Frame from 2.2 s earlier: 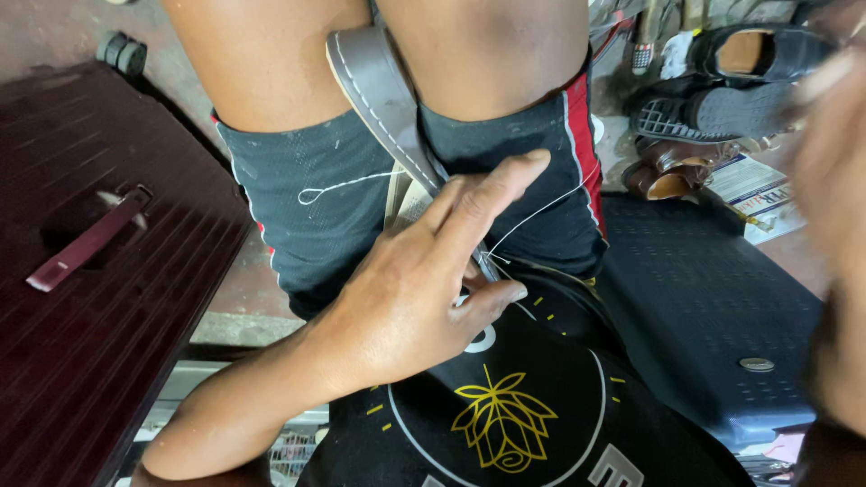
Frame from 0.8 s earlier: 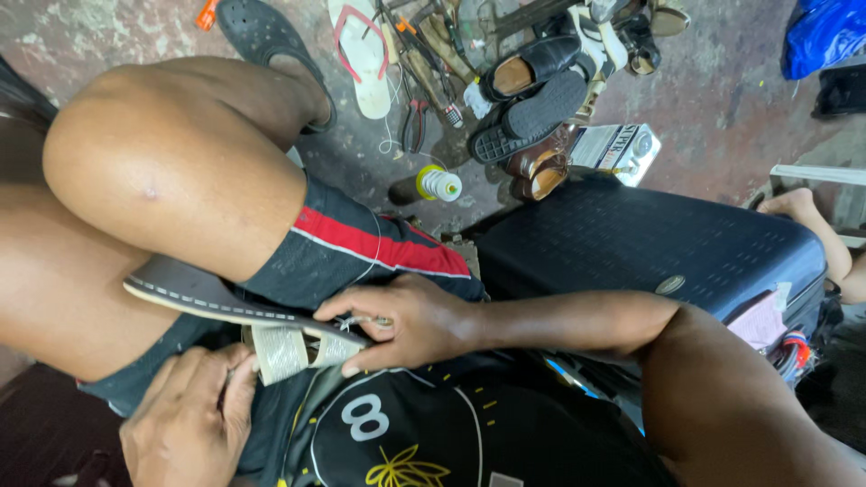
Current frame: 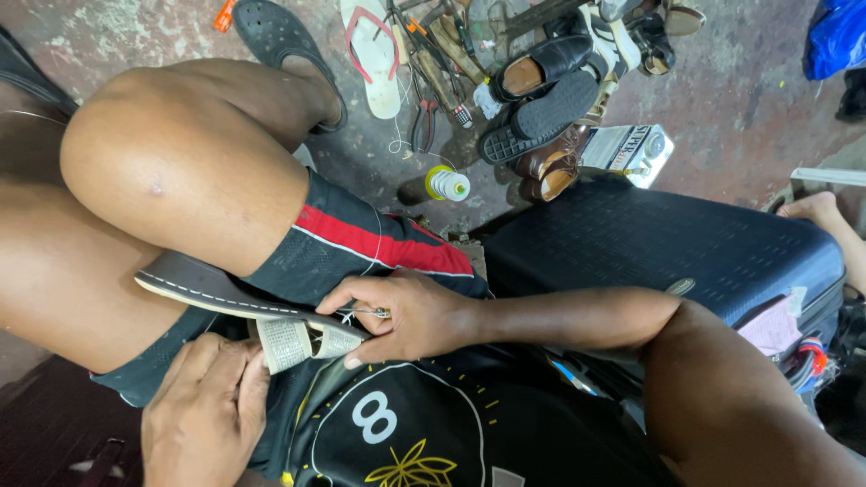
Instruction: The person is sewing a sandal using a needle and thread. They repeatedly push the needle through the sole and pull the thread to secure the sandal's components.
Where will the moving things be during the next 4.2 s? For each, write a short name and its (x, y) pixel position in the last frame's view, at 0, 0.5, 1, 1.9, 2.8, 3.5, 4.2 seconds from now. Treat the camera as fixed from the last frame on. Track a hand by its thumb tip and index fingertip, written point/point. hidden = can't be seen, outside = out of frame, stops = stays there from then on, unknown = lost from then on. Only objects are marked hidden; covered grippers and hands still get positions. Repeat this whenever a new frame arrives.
grey wedge sandal with beige straps: (260, 315) (252, 309) (246, 304) (255, 313) (254, 309) (312, 299) (314, 295)
white sewing thread: (349, 315) (232, 360) (178, 354) (245, 355) (242, 342) (417, 276) (410, 271)
left hand: (260, 361)/(250, 356) (206, 372)/(157, 422) unknown
right hand: (357, 370)/(325, 317) (348, 358)/(320, 318) (350, 357)/(320, 317) (397, 355)/(340, 265) (334, 380)/(327, 321) (384, 375)/(375, 323) (404, 354)/(407, 331)

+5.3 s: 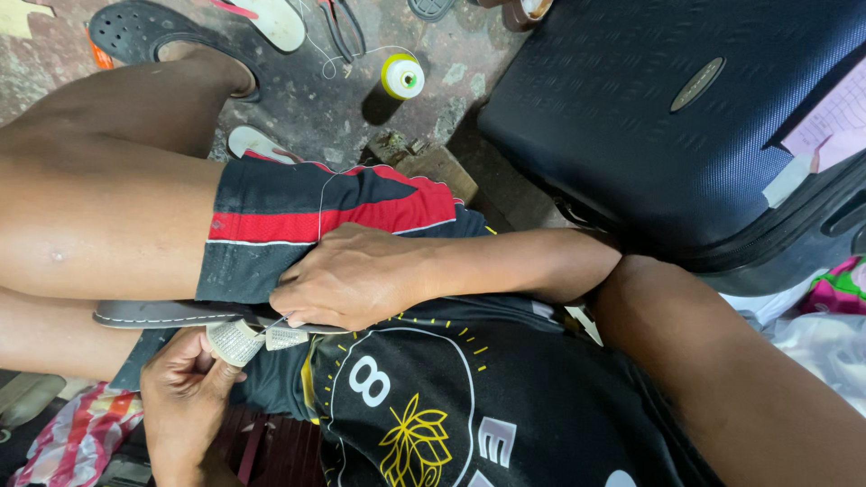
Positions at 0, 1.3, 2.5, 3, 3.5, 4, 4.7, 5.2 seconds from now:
grey wedge sandal with beige straps: (214, 319) (193, 353) (76, 396) (118, 390) (137, 360) (95, 391) (116, 382) (128, 373)
sewing awl needle: hidden (267, 281) hidden (166, 342) (197, 312) (238, 308) (288, 240) hidden
white sewing thread: (277, 322) (255, 344) (173, 381) (217, 366) (226, 357) (267, 345) (288, 328) (299, 302)
left hand: (244, 348)/(235, 346) (219, 384)/(178, 422) (144, 443)/(131, 426) (180, 441)/(172, 422) (194, 414)/(184, 392) (143, 425)/(85, 414) (214, 410)/(190, 400) (236, 399)/(206, 379)
right hand: (293, 327)/(306, 305) (256, 319)/(290, 321) (161, 390)/(129, 388) (204, 370)/(185, 379) (218, 356)/(205, 363) (252, 350)/(243, 348) (298, 283)/(291, 283) (225, 83)/(221, 89)

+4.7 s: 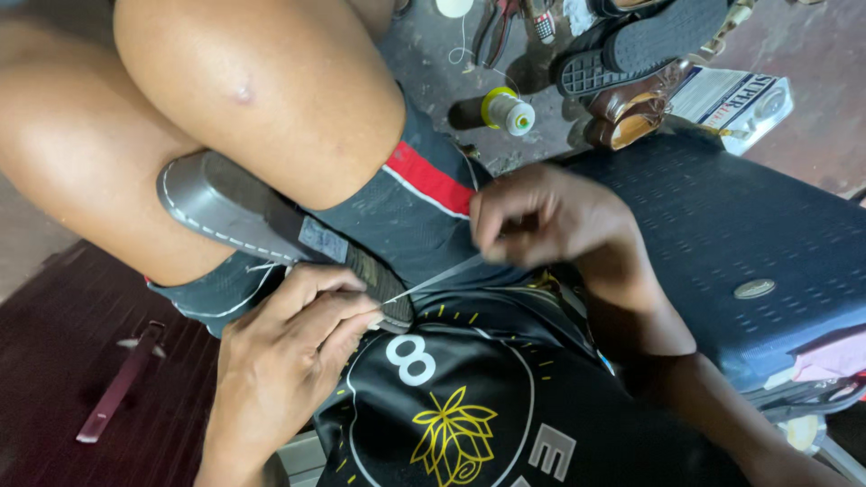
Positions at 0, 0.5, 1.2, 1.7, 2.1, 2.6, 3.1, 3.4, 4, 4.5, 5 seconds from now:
grey wedge sandal with beige straps: (291, 243) (290, 238) (285, 224) (282, 233) (293, 237) (302, 241) (304, 250) (294, 250) (274, 251) (310, 254) (210, 269)
metal scissors: hidden hidden hidden (520, 20) (509, 49) (517, 149) (524, 251) (503, 247) (483, 254) hidden hidden
white sewing thread: (433, 280) (423, 258) (408, 261) (419, 258) (417, 265) (413, 271) (398, 274) (395, 266) (399, 262) (410, 277) (410, 277)
left hand: (374, 323)/(365, 304) (387, 321)/(368, 289) (350, 316)/(351, 304) (375, 335)/(358, 304) (367, 323)/(357, 312) (342, 329)/(339, 318) (330, 324)/(331, 318) (324, 323)/(313, 312) (344, 333)/(334, 335) (337, 295)/(312, 284) (261, 344)/(251, 307)
right hand: (494, 257)/(495, 254) (443, 28)/(428, 25) outside (499, 6)/(498, 18) (489, 20)/(495, 52) (625, 46)/(612, 53) (572, 276)/(576, 239) (557, 269)/(563, 232) (533, 254)/(525, 243) (596, 125)/(594, 140) (570, 86)/(556, 102)

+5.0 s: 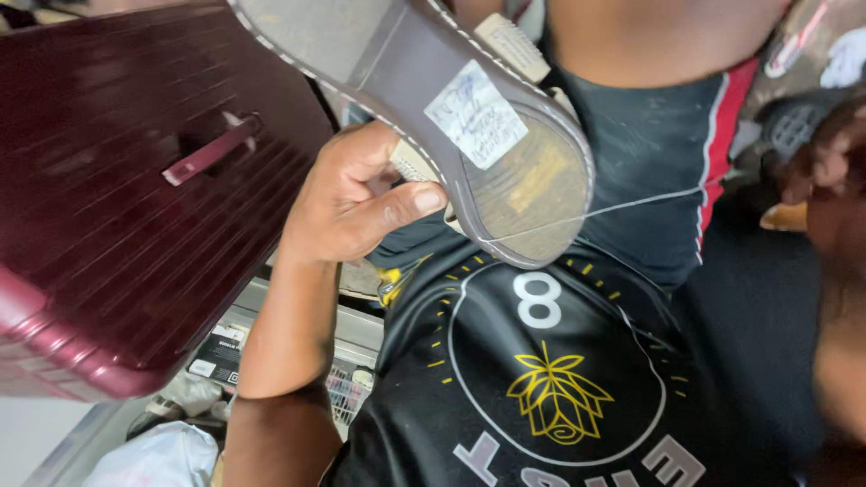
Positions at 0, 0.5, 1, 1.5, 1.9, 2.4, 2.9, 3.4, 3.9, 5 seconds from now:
grey wedge sandal with beige straps: (440, 95) (436, 88) (431, 85) (375, 103) (348, 103) (316, 152) (331, 149) (453, 115) (483, 76) (496, 110)
white sewing thread: (582, 216) (582, 216) (582, 216) (582, 216) (582, 216) (582, 216) (582, 216) (582, 216) (582, 216) (599, 179)
left hand: (435, 200)/(447, 159) (414, 184)/(432, 135) (401, 170)/(419, 135) (367, 190)/(363, 185) (339, 195)/(359, 161) (314, 231)/(330, 195) (326, 227)/(349, 185) (420, 207)/(440, 175) (462, 182)/(482, 150) (494, 196)/(506, 159)
right hand: outside/(828, 143) outside/(846, 90) outside/(860, 5) outside outside outside outside outside outside (602, 258)/(555, 221)

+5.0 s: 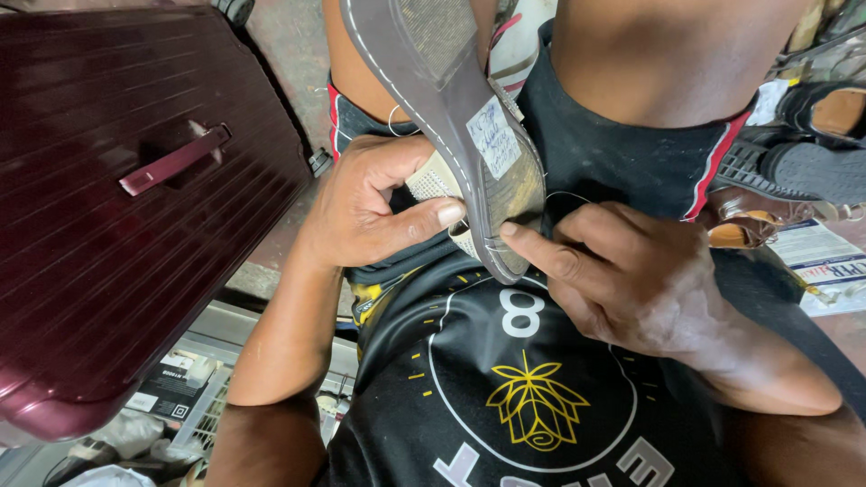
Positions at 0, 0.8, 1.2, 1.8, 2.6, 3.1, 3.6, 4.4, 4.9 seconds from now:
grey wedge sandal with beige straps: (460, 135) (478, 140) (497, 154) (513, 152) (506, 141) (499, 130) (557, 113) stops
white sewing thread: (548, 199) (548, 201) (542, 202) (520, 243) (448, 144) (451, 149) (424, 130) (441, 149) (509, 191)
left hand: (458, 210)/(469, 178) (465, 213)/(474, 182) (485, 219)/(480, 195) (493, 262)/(498, 201) (502, 251)/(494, 208) (497, 251)/(497, 207) (472, 225)/(463, 172) (317, 110)/(319, 114) (457, 195)/(463, 152)
right hand: (552, 267)/(511, 233) (556, 261)/(516, 232) (571, 265)/(529, 232) (572, 260)/(543, 227) (580, 258)/(544, 230) (555, 243)/(536, 221) (583, 239)/(565, 223) (634, 247)/(619, 221) (632, 243)/(614, 220)

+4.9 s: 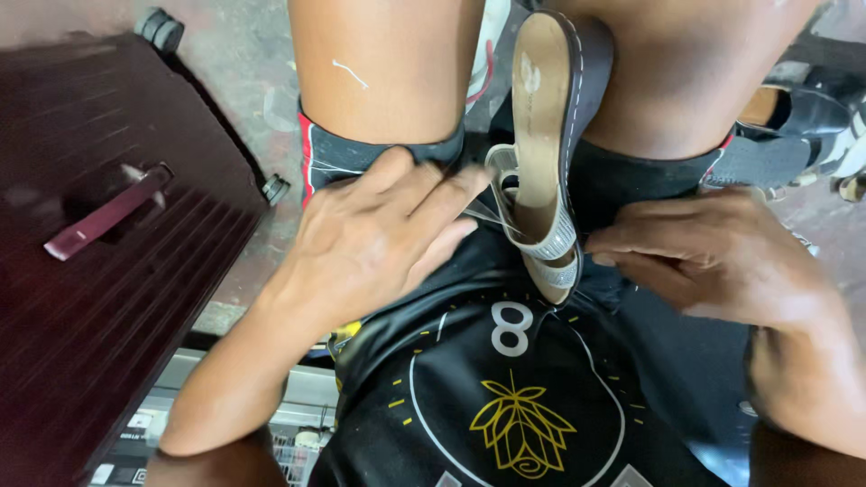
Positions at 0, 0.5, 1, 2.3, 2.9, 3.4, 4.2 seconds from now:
grey wedge sandal with beige straps: (545, 160) (545, 160) (529, 167) (490, 181) (508, 174) (504, 138) (495, 148)
white sewing thread: (490, 219) (484, 229) (569, 227) (548, 268) (569, 230) (580, 236) (601, 230)
left hand: (444, 236)/(448, 193) (485, 181)/(493, 199) (523, 256)/(542, 240) (503, 266)/(520, 258) (508, 259)/(524, 248) (574, 294)/(568, 225) (596, 268)/(598, 240)
right hand: (616, 263)/(598, 243) (600, 271)/(574, 249) (591, 277)/(574, 254) (581, 291)/(562, 262) (567, 278)/(618, 265) (574, 262)/(630, 256) (587, 283)/(649, 264)

